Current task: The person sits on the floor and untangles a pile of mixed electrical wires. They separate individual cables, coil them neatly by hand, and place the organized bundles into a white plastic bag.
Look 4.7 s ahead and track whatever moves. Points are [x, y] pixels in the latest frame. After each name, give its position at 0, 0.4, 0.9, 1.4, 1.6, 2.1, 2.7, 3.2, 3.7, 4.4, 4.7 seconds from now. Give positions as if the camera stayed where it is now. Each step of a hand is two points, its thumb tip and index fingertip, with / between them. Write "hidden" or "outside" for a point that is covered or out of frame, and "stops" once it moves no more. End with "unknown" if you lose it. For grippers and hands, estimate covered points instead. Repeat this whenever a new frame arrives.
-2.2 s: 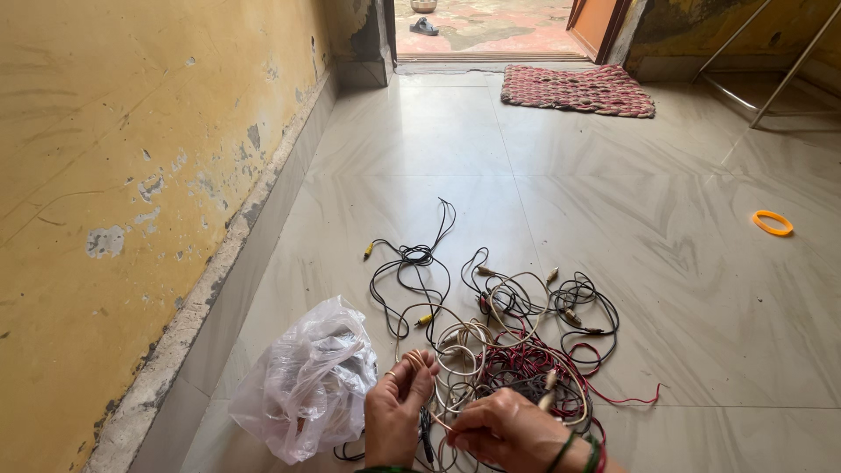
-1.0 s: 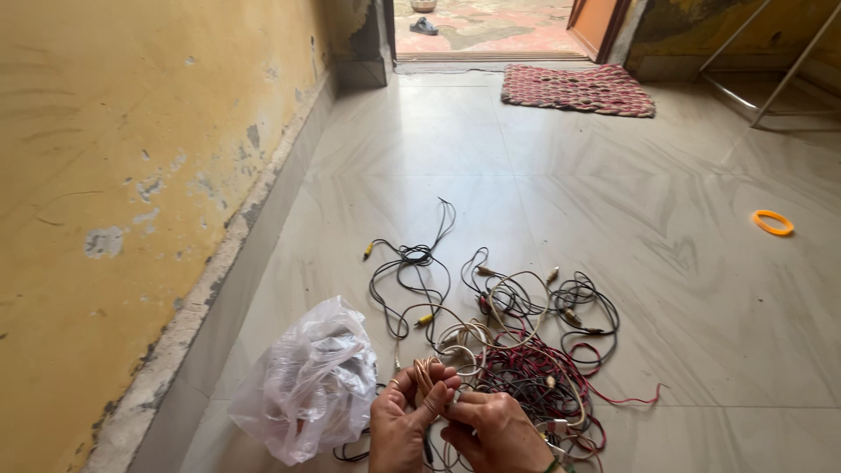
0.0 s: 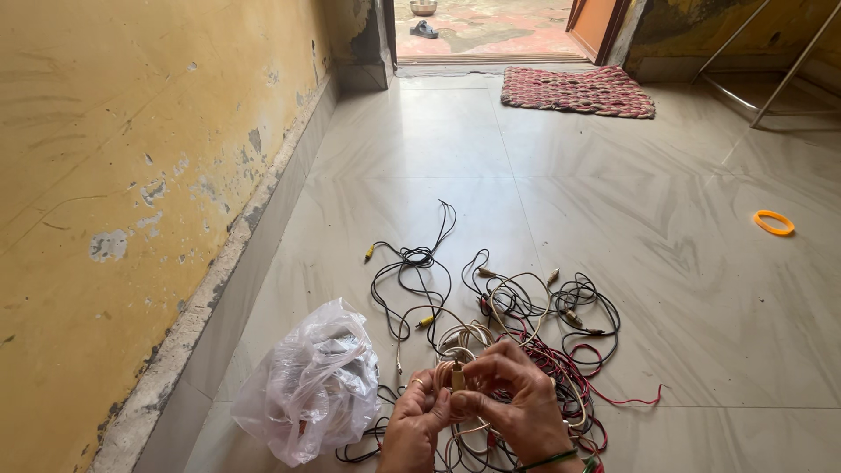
copper-colored coiled cable: [444, 377] [458, 384] [449, 375] [447, 375] [449, 369] [452, 366] [455, 369] [452, 377] [451, 379] [452, 406] [445, 421]
left hand: [448, 390]/[455, 372] [454, 378]/[463, 381] [435, 370]/[448, 372] [433, 369]/[445, 369] [430, 370]/[443, 369] [444, 369]/[448, 363] [448, 376]/[448, 372] [437, 372]/[441, 367] [449, 382]/[437, 369] [447, 399]/[447, 390] [443, 427]/[441, 426]
right hand: [458, 401]/[464, 370] [454, 403]/[457, 363] [466, 393]/[468, 383] [462, 397]/[457, 370] [462, 394]/[457, 362] [458, 388]/[470, 380] [465, 383]/[467, 371] [458, 406]/[470, 358] [461, 398]/[456, 368] [463, 415]/[456, 407] [457, 425]/[452, 417]

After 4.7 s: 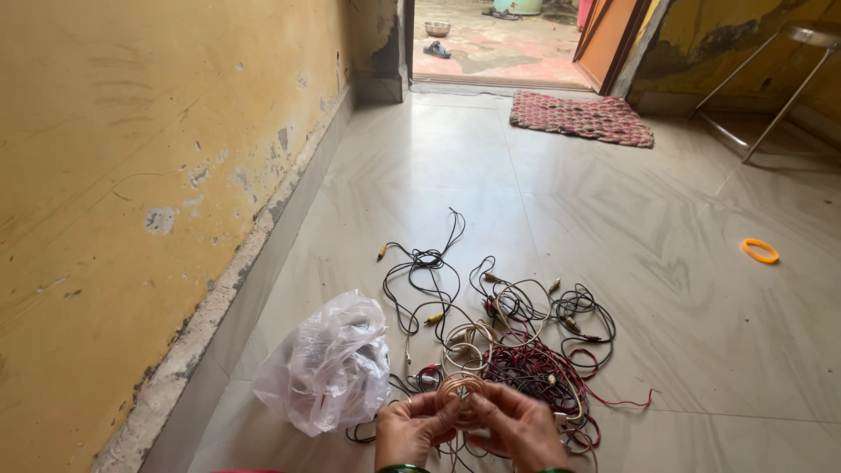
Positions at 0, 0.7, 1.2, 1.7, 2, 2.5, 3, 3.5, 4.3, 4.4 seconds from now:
copper-colored coiled cable: [461, 395] [472, 414] [331, 354] [385, 336] [313, 337] [315, 357] [323, 369] [321, 372] stops
white plastic bag: [326, 364] [326, 364] [326, 357] [325, 369] [316, 368] [322, 364] [359, 371] [347, 375] stops
left hand: [460, 400]/[456, 402] [364, 363]/[356, 369] [295, 368]/[271, 324] [250, 384]/[199, 318] [265, 380]/[210, 305] [259, 384]/[216, 302] [257, 384]/[250, 330] [299, 356]/[306, 358] [289, 366]/[294, 350] [290, 367]/[294, 350]
right hand: [473, 399]/[467, 394] [476, 413]/[475, 401] [340, 355]/[333, 345] [388, 330]/[385, 318] [324, 330]/[315, 317] [312, 349]/[316, 344] [320, 362]/[328, 356] [317, 357]/[323, 359] [324, 363]/[322, 352] [328, 363]/[325, 355]

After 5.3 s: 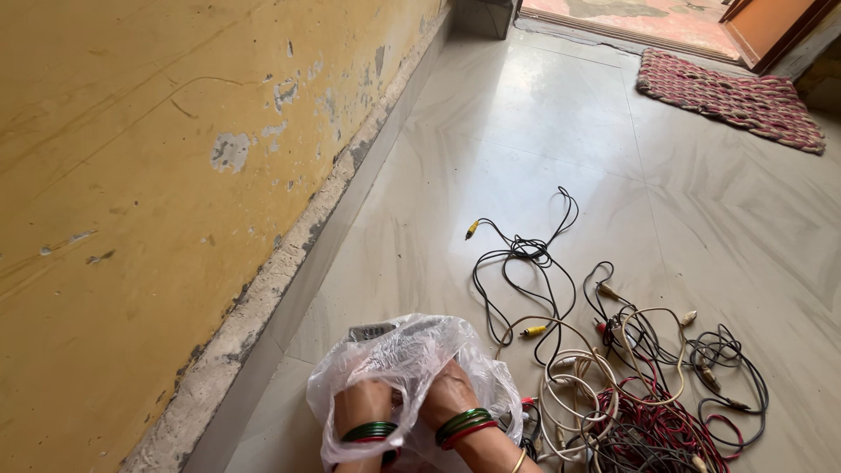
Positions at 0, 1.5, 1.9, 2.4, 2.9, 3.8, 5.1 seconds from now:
white plastic bag: [414, 385] [422, 395] [422, 397] [424, 398] [422, 405] [440, 439] [399, 408]
gray remote control: [381, 334] [393, 338] [401, 336] [401, 336] [418, 356] [459, 404] [459, 404]
left hand: [371, 379]/[374, 354] [384, 375]/[379, 360] [390, 374]/[384, 361] [403, 373]/[392, 364] [401, 365]/[401, 373] outside/[455, 427] [504, 439]/[464, 415]
right hand: [403, 370]/[403, 359] [388, 390]/[390, 366] [387, 399]/[396, 363] [410, 376]/[418, 359] [430, 412]/[412, 401] outside/[661, 462] outside

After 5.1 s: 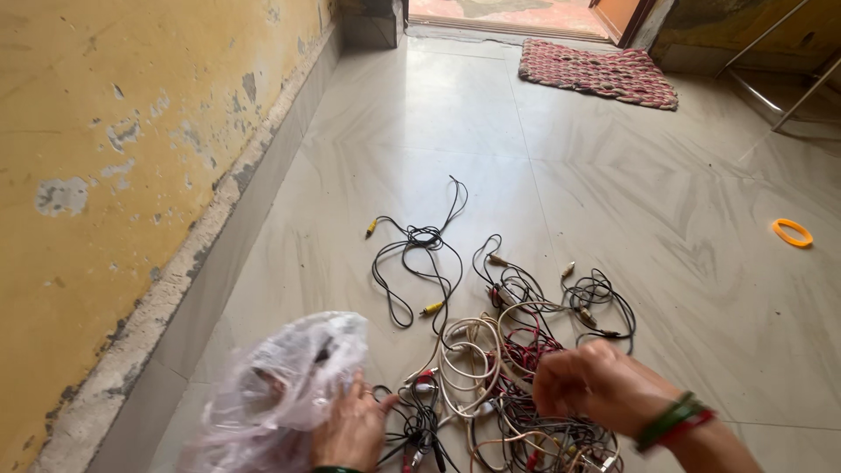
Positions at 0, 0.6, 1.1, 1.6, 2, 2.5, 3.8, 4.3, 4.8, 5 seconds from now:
white plastic bag: [282, 394] [275, 410] stops
beige cable with yellow plugs: [532, 444] [512, 370] [483, 375] [476, 402] [441, 425] [442, 411] [448, 414] [515, 437] [459, 399] [493, 459]
left hand: [397, 401]/[366, 390] [440, 384]/[442, 406] [451, 361]/[495, 349] [453, 369]/[495, 387] [417, 337]/[433, 359] [403, 384]/[405, 376] [451, 376]/[459, 382] [508, 457]/outside [472, 393]/[476, 399] [488, 459]/outside
right hand: [554, 398]/[537, 396] [629, 380]/[591, 358] [508, 382]/[487, 351] [515, 382]/[499, 363] [501, 463]/[490, 452] [550, 448]/[547, 451] outside [536, 404]/[519, 412] outside [552, 452]/[550, 446]

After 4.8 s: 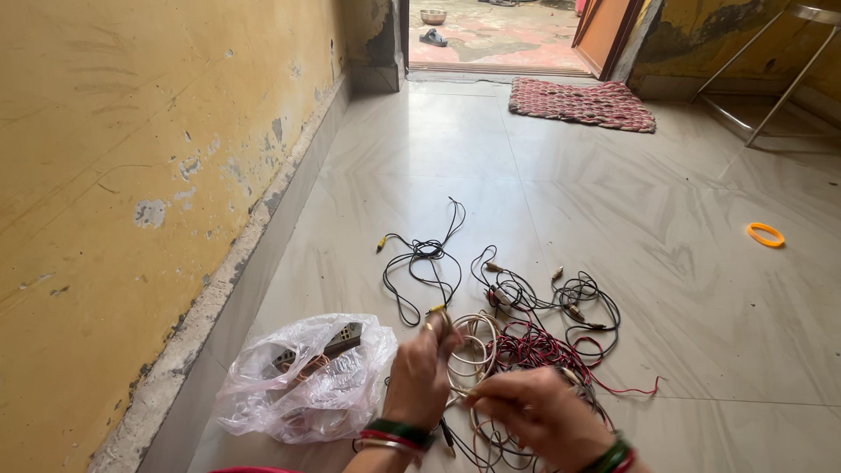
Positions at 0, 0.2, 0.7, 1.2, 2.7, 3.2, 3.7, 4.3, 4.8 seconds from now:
beige cable with yellow plugs: [442, 342] [470, 388] [438, 339] [479, 395] [444, 334] [449, 334] [489, 338] [482, 320] [461, 320]
left hand: [450, 336]/[454, 342] [465, 386]/[474, 402] [439, 322]/[458, 322] [479, 403]/[477, 423] [414, 321]/[430, 340] [437, 343]/[451, 360] [487, 350]/[490, 360] [465, 333]/[475, 336] [452, 331]/[465, 333]
right hand: [480, 404]/[475, 400] [509, 371]/[510, 371] [469, 379]/[468, 390] [499, 374]/[501, 372] [536, 336]/[521, 326] [526, 332]/[519, 328] [525, 319]/[511, 309] [482, 350]/[486, 300] [496, 339]/[487, 315]

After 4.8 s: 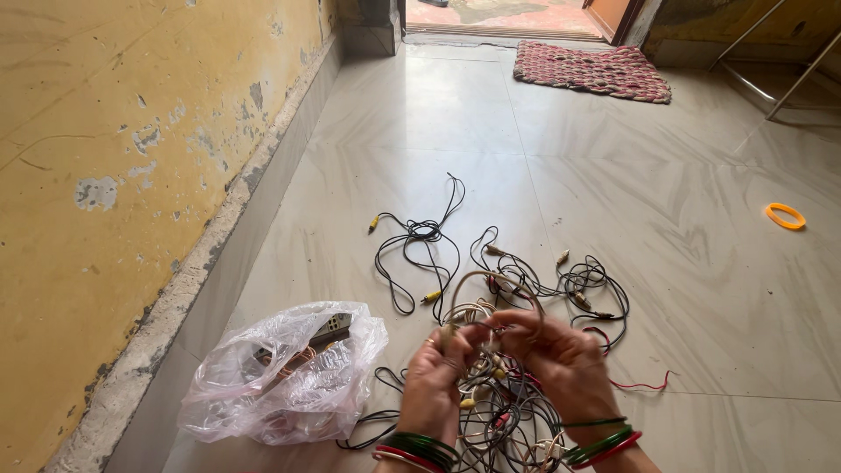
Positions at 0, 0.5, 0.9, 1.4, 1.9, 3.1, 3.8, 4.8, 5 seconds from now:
beige cable with yellow plugs: [467, 322] [444, 335] [424, 323] [464, 391] [452, 370] [494, 408] [468, 406] [464, 393] [459, 392]
left hand: [456, 334]/[470, 336] [433, 338]/[441, 353] [385, 304]/[405, 318] [469, 390]/[472, 396] [417, 364]/[434, 373] [455, 374]/[473, 400] [467, 389]/[470, 398] [448, 378]/[446, 382] [440, 377]/[440, 384]
right hand: [506, 346]/[496, 318] [560, 314]/[542, 294] [516, 361]/[503, 351] [509, 400]/[488, 388] [517, 362]/[512, 356] [483, 372]/[468, 373] [480, 410]/[465, 394] [463, 396]/[469, 363] [464, 379]/[474, 366]

